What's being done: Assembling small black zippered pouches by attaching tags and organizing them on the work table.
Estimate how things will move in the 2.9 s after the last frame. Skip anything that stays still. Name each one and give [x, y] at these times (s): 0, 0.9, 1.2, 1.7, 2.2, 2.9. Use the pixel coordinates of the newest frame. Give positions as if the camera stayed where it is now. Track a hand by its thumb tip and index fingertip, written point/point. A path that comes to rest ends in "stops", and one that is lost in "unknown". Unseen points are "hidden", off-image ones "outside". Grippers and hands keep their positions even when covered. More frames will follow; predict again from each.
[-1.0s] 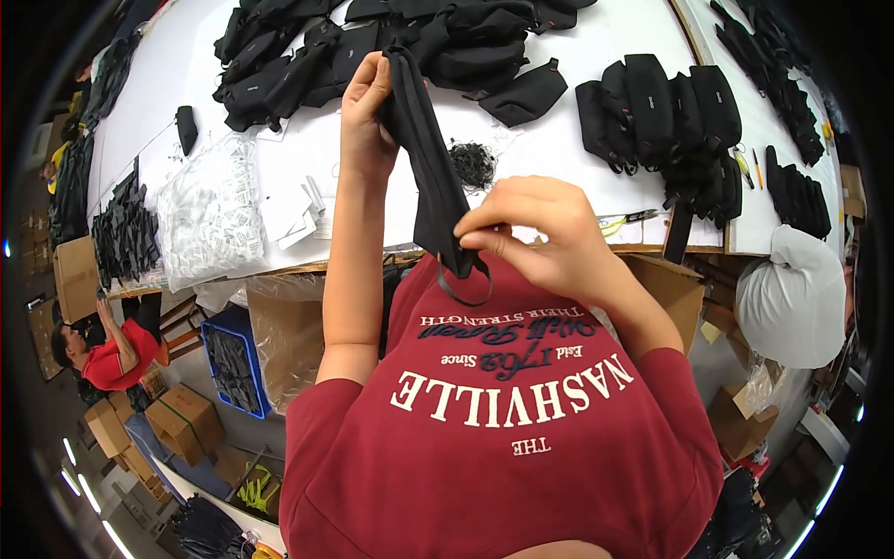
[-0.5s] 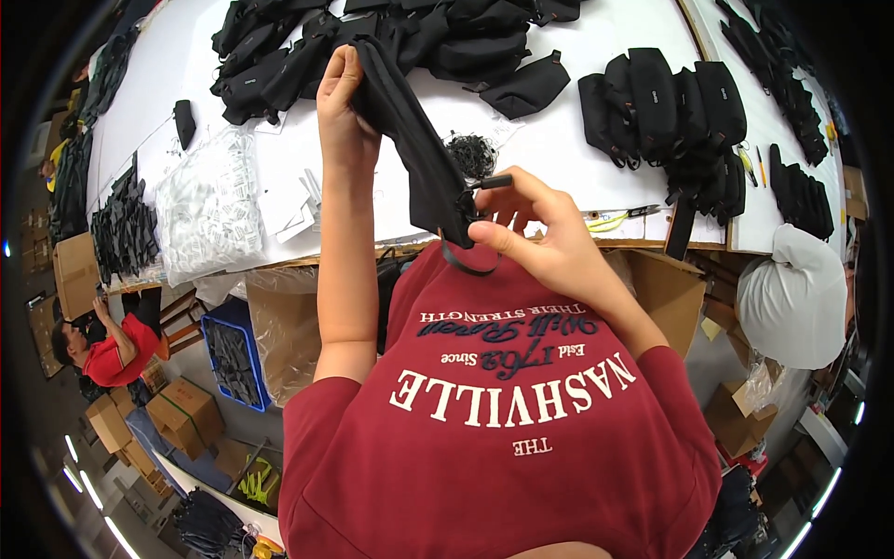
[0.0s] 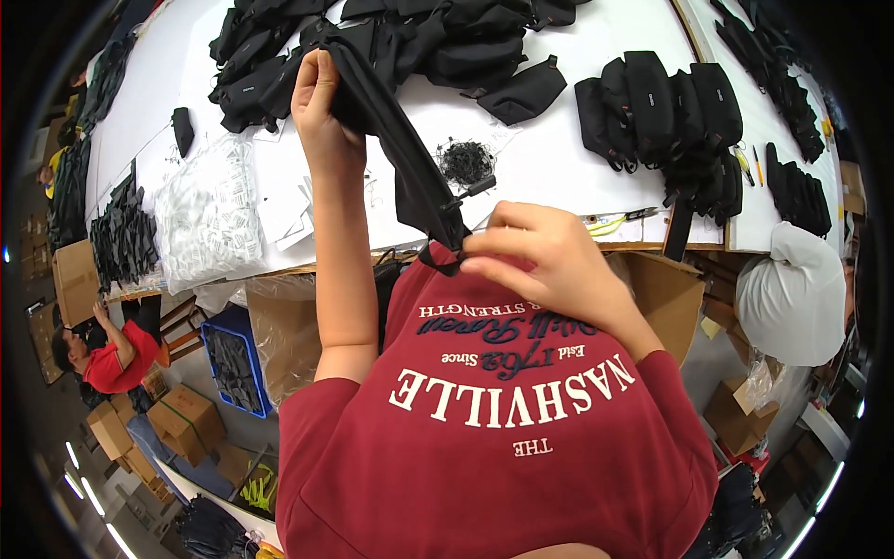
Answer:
black zippered pouch with wrist loop: [400, 144] [432, 246] [406, 221] [403, 190] [406, 139] [378, 114]
left hand: [306, 63]/[335, 61] [386, 202]/[439, 203] [372, 210]/[418, 203] [409, 222]/[427, 196] [407, 158]/[427, 161] [381, 129]/[407, 130]
right hand: [482, 263]/[482, 247] [487, 265]/[481, 253] [479, 261]/[471, 246] [465, 223]/[460, 207] [470, 244]/[464, 229] [468, 250]/[483, 239]

